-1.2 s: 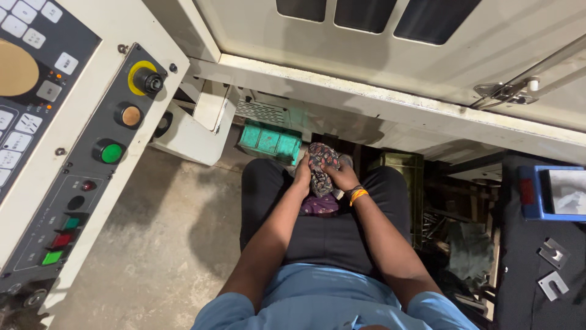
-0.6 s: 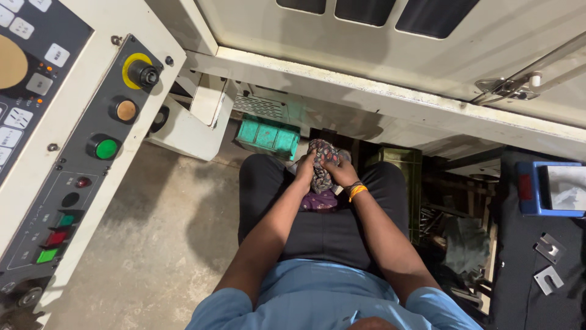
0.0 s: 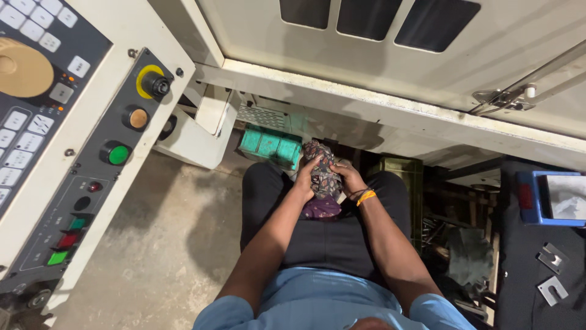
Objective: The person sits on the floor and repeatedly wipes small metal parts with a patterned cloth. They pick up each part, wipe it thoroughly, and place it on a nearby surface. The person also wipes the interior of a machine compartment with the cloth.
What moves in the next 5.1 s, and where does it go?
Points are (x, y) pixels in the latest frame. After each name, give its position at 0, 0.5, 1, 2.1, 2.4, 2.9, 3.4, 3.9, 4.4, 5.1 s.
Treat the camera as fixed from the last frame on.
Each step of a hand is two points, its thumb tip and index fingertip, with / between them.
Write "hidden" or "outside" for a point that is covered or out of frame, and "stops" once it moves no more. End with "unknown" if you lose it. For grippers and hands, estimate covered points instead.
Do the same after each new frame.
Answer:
dark floral patterned cloth: (322, 169) (327, 176) (328, 177) (328, 171) (328, 169) (328, 168) (331, 176) (326, 176) (328, 178) (462, 226)
left hand: (318, 156)/(326, 157) (324, 158)/(334, 161) (326, 160)/(336, 166) (317, 158)/(324, 155) (319, 159)/(326, 159) (317, 159)/(318, 157) (329, 166)/(325, 156) (331, 171)/(336, 166) (331, 179)/(334, 174) (464, 212)/(468, 220)
right hand: (331, 167)/(325, 166) (330, 168)/(330, 173) (332, 166)/(339, 168) (327, 173)/(332, 156) (330, 173)/(336, 156) (334, 168)/(349, 152) (340, 166)/(338, 158) (335, 159)/(334, 160) (338, 161)/(348, 154) (562, 288)/(585, 294)

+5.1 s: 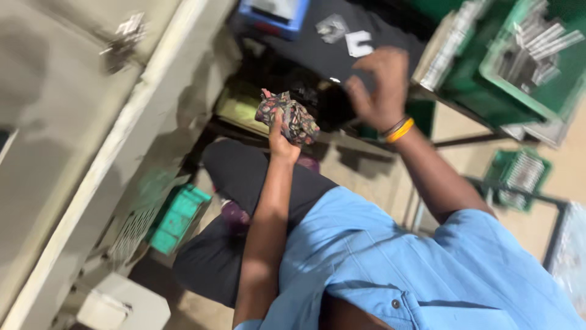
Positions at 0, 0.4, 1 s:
dark floral patterned cloth: (288, 117) (291, 125) (293, 130)
left hand: (274, 114)/(285, 106) (291, 112)/(286, 106) (291, 121)/(284, 112)
right hand: (357, 82)/(365, 68) (536, 50)/(550, 45) (509, 47)/(541, 45)

